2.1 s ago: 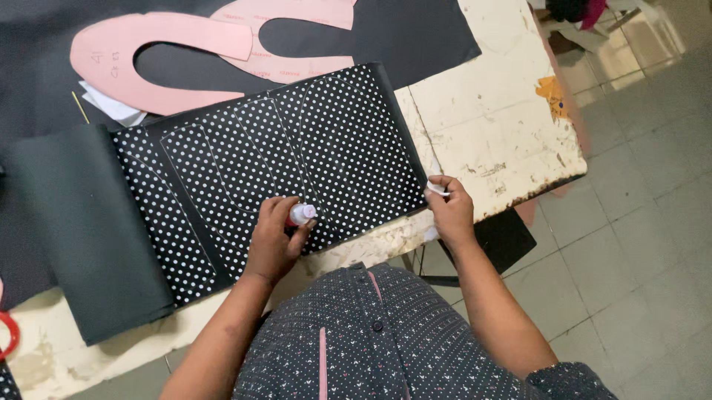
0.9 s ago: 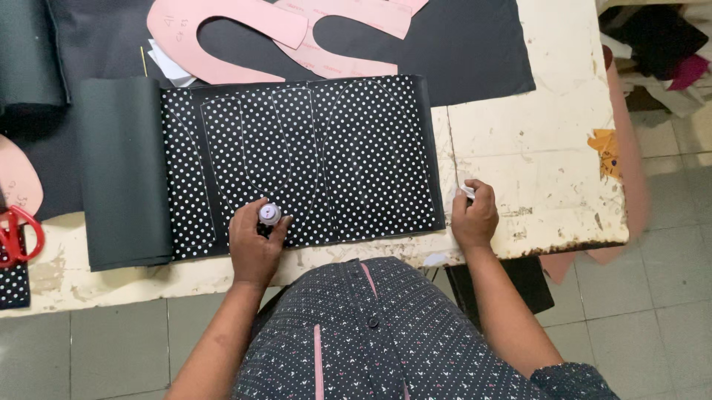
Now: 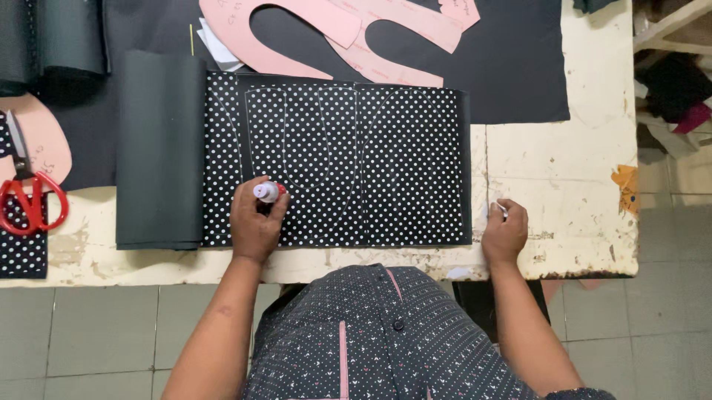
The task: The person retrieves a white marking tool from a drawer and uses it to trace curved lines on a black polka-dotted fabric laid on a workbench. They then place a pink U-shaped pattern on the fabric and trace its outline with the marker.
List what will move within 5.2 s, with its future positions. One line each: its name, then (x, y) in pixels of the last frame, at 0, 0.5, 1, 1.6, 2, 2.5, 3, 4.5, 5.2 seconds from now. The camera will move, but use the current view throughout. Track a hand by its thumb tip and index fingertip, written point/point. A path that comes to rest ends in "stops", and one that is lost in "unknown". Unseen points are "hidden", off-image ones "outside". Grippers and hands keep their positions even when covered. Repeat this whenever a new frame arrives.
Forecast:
small bottle with white cap and red label: (268, 192) (252, 218) (235, 239) (240, 209) stops
small crumpled white cloth: (502, 209) (420, 214) (357, 216) (396, 215) (397, 163) (377, 91) (386, 96) (371, 79) (377, 82)
pink U-shaped pattern marked 37: (42, 144) (42, 144) (42, 144) (42, 144) (42, 144) (42, 144) (42, 144) (72, 113) (322, 179)
left hand: (289, 190)/(269, 172) (273, 227)/(265, 204) (257, 245)/(243, 219) (261, 211)/(245, 190) (253, 219)/(233, 184) (108, 194)/(96, 181) outside (51, 182)/(53, 179) (216, 172)/(213, 158)
right hand: (495, 192)/(504, 189) (409, 207)/(408, 201) (350, 218)/(348, 206) (385, 212)/(380, 203) (386, 155)/(388, 147) (358, 81)/(364, 77) (361, 80)/(371, 78) (352, 88)/(365, 68) (346, 180)/(351, 177)

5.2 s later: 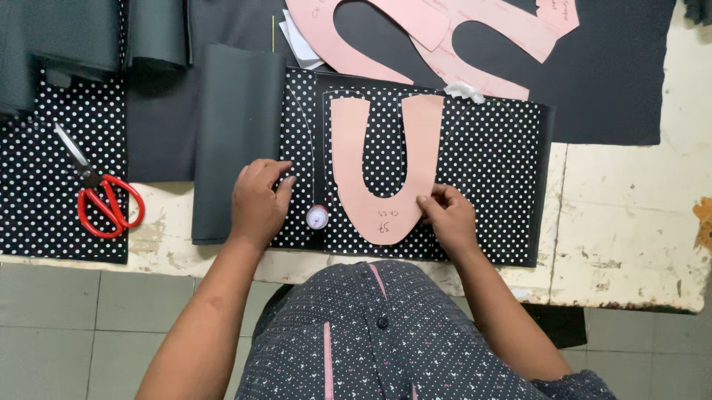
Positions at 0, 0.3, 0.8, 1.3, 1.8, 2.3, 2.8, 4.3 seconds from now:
left hand: (292, 176)/(290, 162) (328, 176)/(317, 136) (335, 179)/(332, 137) (335, 179)/(332, 139) (335, 177)/(332, 136) (336, 179)/(334, 139) (336, 179)/(333, 141) (340, 174)/(337, 133)
right hand: (418, 192)/(420, 187) (409, 189)/(424, 174) (412, 196)/(426, 183) (414, 193)/(431, 166) stops

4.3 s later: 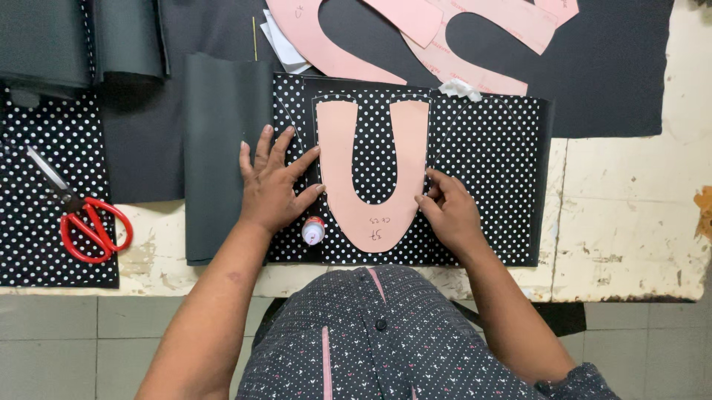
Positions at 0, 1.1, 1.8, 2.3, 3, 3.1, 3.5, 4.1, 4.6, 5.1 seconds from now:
small crumpled white cloth: (459, 90) (459, 90) (459, 90) (459, 90) (459, 90) (459, 90) (459, 90) (374, 207) (363, 262) (357, 262)
pink U-shaped pattern marked 37: (373, 189) (373, 189) (373, 189) (373, 189) (371, 188) (369, 171) (176, 90) (183, 99) stops
left hand: (333, 182)/(328, 140) (328, 185)/(321, 145) (331, 184)/(326, 143) (328, 184)/(323, 145) (349, 136)/(346, 125) (343, 121)/(348, 111) (145, 130)/(145, 123) (293, 246)/(300, 228) (354, 268)/(357, 263) (354, 269)/(360, 252)
right hand: (415, 193)/(425, 164) (512, 372)/(516, 372) (409, 205)/(420, 162) (407, 206)/(417, 166) (405, 203)/(415, 161) (410, 193)/(420, 156) (440, 90)/(465, 42) (389, 202)/(380, 202) (380, 260)/(369, 255) (372, 268)/(367, 261)

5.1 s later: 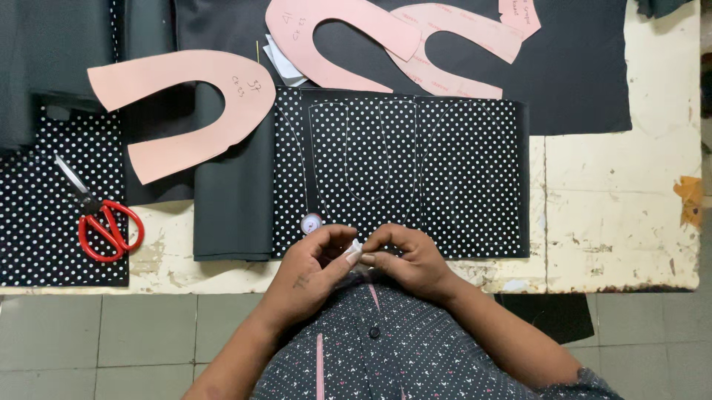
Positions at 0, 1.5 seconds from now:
small crumpled white cloth: (356, 254) (406, 233)
left hand: (353, 255)/(358, 242) (334, 258)/(283, 213)
right hand: (370, 259)/(365, 253) (417, 224)/(405, 214)

